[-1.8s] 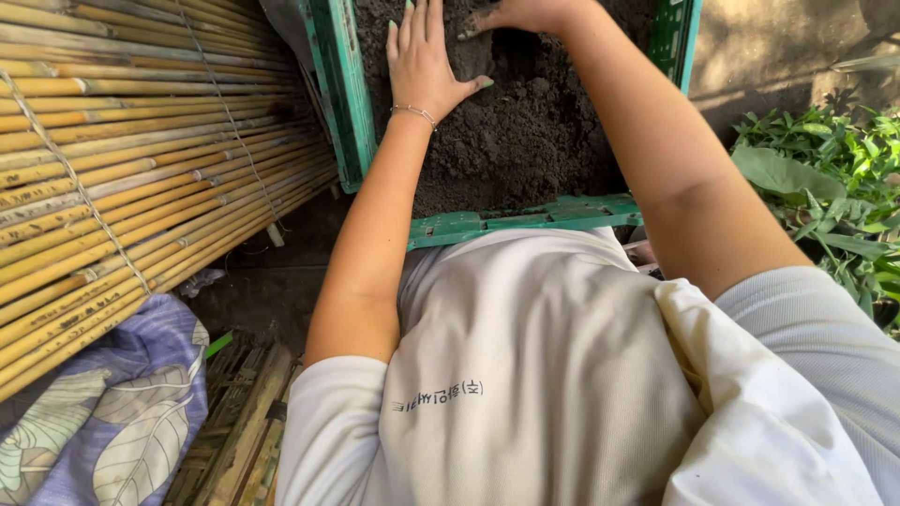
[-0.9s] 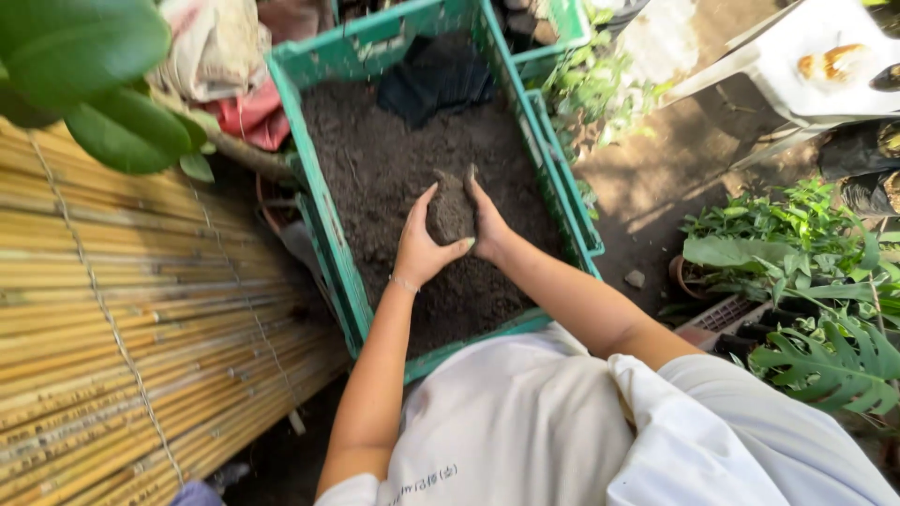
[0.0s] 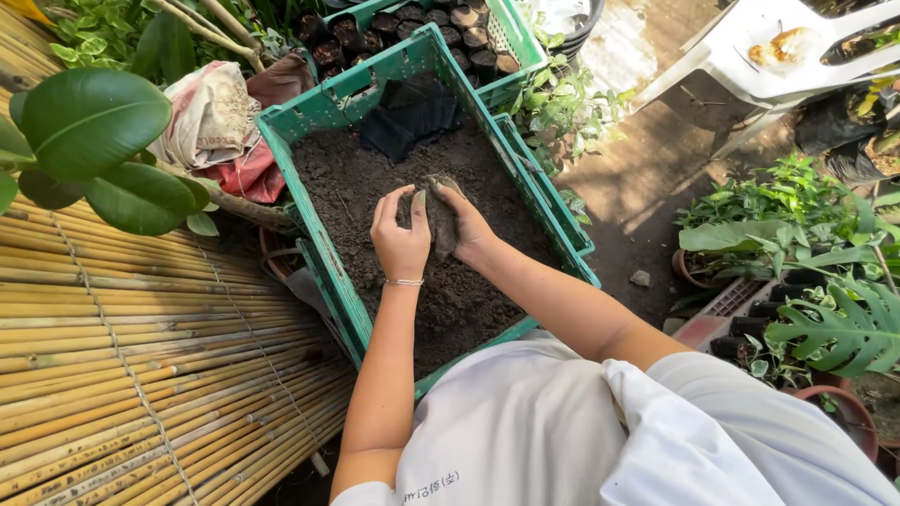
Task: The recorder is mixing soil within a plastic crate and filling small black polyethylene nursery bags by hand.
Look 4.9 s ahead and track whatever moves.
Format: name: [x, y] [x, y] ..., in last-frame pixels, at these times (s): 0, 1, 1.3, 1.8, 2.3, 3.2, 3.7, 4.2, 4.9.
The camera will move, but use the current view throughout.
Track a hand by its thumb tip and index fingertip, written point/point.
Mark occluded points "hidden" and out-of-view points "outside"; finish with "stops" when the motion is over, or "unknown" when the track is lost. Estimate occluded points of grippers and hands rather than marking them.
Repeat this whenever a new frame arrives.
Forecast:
clump of dark soil: [433, 218] [438, 238] [438, 232] [441, 234] [453, 249] [435, 235] [429, 232] [424, 214] [420, 215]
left hand: [420, 193]/[410, 189] [404, 206]/[407, 223] [421, 214]/[405, 200] [461, 234]/[443, 210] [469, 239]/[454, 216] [452, 233]/[424, 203] [421, 226]/[418, 215] [412, 219]/[407, 206] [391, 223]/[404, 206]
right hand: [442, 186]/[431, 184] [445, 215]/[427, 220] [449, 208]/[431, 213] [442, 190]/[424, 199] [431, 195]/[418, 201] [435, 202]/[424, 211] [443, 201]/[438, 209] [438, 195]/[443, 174] [434, 187]/[431, 179]

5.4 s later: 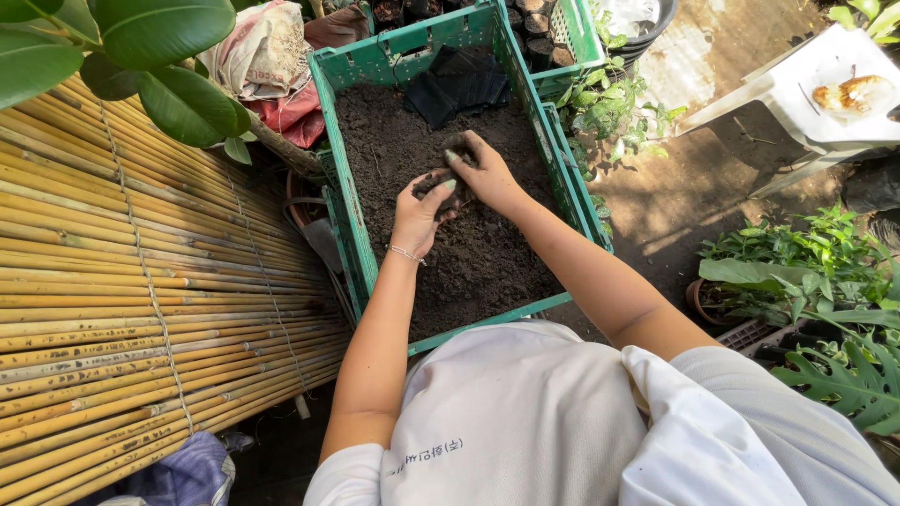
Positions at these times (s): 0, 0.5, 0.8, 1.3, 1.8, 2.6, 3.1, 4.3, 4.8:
clump of dark soil: [442, 183] [458, 190] [450, 199] [447, 207] [448, 209] [443, 214] [461, 208] [455, 219] [447, 212]
left hand: [450, 185]/[450, 176] [478, 185]/[450, 184] [460, 177]/[441, 180] [414, 164]/[434, 181] [427, 182]/[429, 152] [409, 183]/[430, 184] [468, 226]/[453, 192] [436, 182]/[432, 205] [434, 180]/[429, 174]
right hand: [450, 153]/[452, 145] [463, 155]/[440, 163] [451, 183]/[439, 192] [445, 181]/[437, 191] [443, 195]/[431, 186] [448, 173]/[434, 201] [458, 181]/[442, 189] [445, 181]/[429, 198] [436, 212]/[436, 196]

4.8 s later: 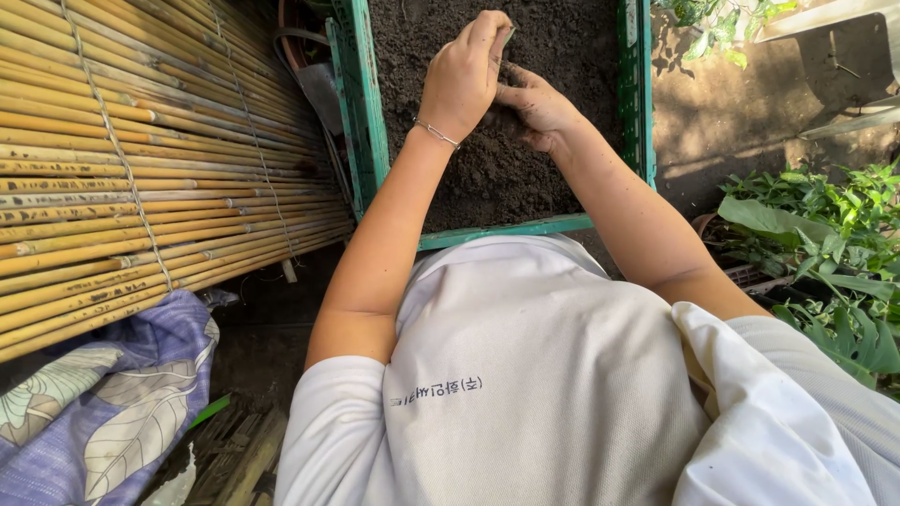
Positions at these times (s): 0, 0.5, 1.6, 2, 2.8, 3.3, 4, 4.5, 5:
left hand: [506, 36]/[501, 25] [495, 68]/[476, 34] [467, 162]/[475, 150] [478, 209]/[482, 130] [487, 189]/[467, 131] [510, 221]/[492, 126] [462, 165]/[465, 112] [466, 141]/[465, 122] [480, 125]/[463, 135]
right hand: [490, 84]/[491, 65] [508, 72]/[504, 80] [538, 162]/[508, 76] [557, 206]/[514, 130] [548, 170]/[501, 126] [535, 174]/[495, 123] [484, 132]/[454, 99] [498, 145]/[506, 128] [526, 189]/[481, 132]

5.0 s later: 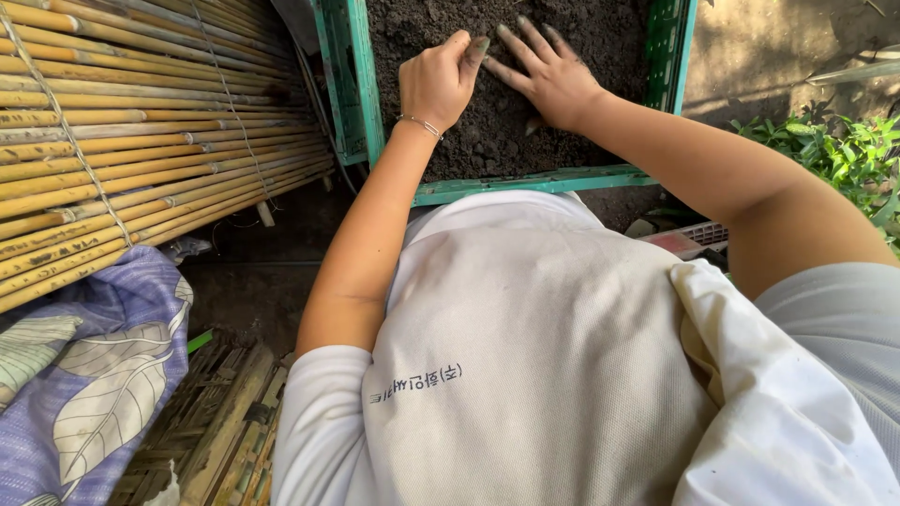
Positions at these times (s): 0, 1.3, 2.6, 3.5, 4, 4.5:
handful of crumbly soil: hidden hidden [526, 56] [494, 4] outside outside
left hand: [486, 46]/[465, 59] [477, 50]/[445, 19] [553, 61]/[532, 5] outside outside outside
right hand: [531, 130]/[485, 58] [484, 113]/[461, 30] [537, 12]/[479, 27] [539, 0]/outside outside outside

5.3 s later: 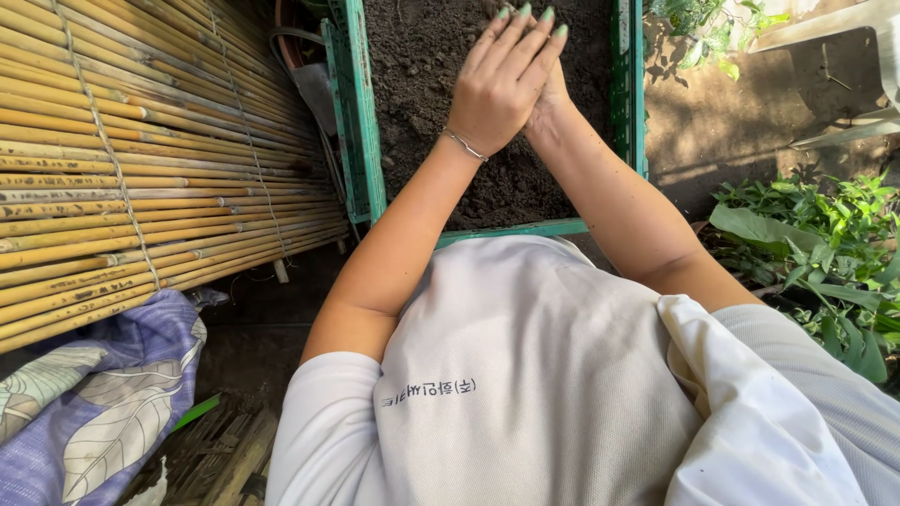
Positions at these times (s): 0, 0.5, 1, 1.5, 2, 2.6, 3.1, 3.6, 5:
handful of crumbly soil: [519, 59] [524, 63] [521, 69] [518, 91] [522, 83] [548, 79] [536, 85] hidden hidden
left hand: [549, 62]/[563, 25] [514, 12]/outside [502, 29]/outside [512, 41]/outside [467, 42]/outside [478, 157]/[460, 84] [457, 126]/[447, 107] [467, 86]/[444, 91] [466, 133]/[434, 71]
right hand: [547, 16]/[516, 14] [520, 30]/[490, 43] [516, 21]/[492, 16] [513, 44]/[485, 49] [552, 17]/[517, 70] [550, 26]/[525, 24] [545, 46]/[525, 29] unknown

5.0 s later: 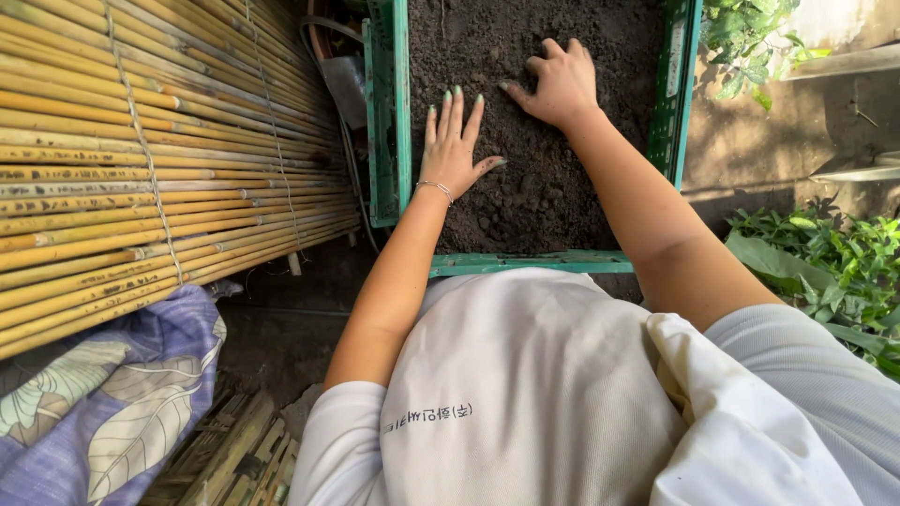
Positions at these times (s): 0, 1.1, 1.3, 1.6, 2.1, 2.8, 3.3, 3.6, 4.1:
large soil clod: hidden hidden hidden [573, 106] [557, 109] [538, 111] [566, 131] [567, 114] [564, 121]
left hand: [503, 161]/[478, 97] [488, 139]/[463, 103] [491, 141]/[468, 102] [548, 157]/[526, 78] [559, 129]/[553, 62] [517, 88]/[517, 69] [505, 112]/[487, 103] [546, 136]/[532, 56] [591, 112]/[596, 74]
right hand: [507, 89]/[533, 68] [548, 125]/[537, 77] [545, 141]/[538, 95] [560, 129]/[569, 92] [608, 105]/[584, 72] [574, 66]/[551, 78] [599, 94]/[567, 73] [585, 77]/[563, 54] [581, 58]/[559, 52]

